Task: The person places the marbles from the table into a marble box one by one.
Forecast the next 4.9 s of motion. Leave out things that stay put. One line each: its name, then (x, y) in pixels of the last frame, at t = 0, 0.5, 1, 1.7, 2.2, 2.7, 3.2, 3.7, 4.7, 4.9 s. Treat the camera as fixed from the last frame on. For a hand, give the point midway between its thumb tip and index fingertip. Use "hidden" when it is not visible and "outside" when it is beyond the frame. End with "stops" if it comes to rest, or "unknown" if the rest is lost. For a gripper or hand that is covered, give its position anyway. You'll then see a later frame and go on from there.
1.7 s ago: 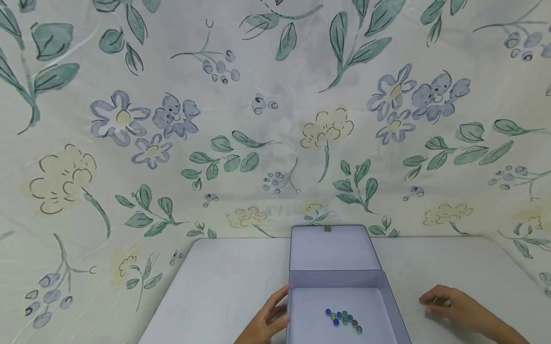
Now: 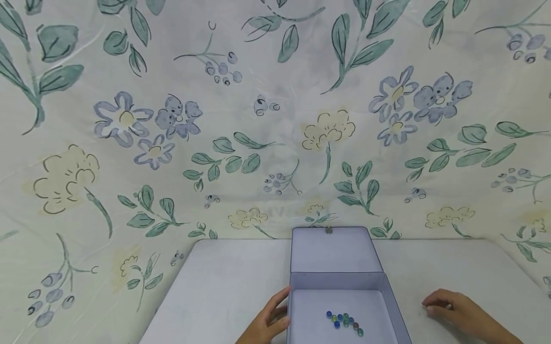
blue-green glass marble: (424, 308) (417, 302) (401, 289) (367, 279) (343, 279) (323, 281) (316, 293) (314, 306) (323, 318) (324, 319)
right hand: (408, 304) (402, 299) (385, 285) (352, 276) (328, 276) (309, 281) (302, 292) (301, 302) (307, 315) (308, 316)

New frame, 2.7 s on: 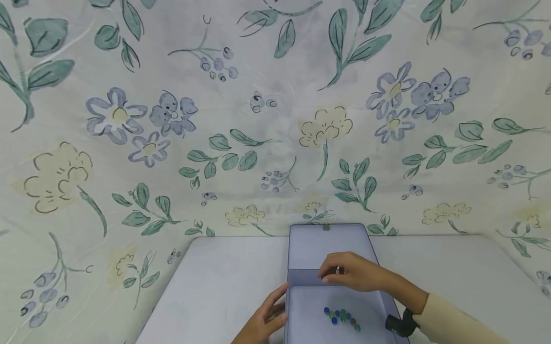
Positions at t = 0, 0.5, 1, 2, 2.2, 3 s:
blue-green glass marble: (320, 279) (314, 291) (312, 303) (320, 315) stops
right hand: (307, 278) (299, 289) (298, 300) (304, 312) (306, 313) unknown

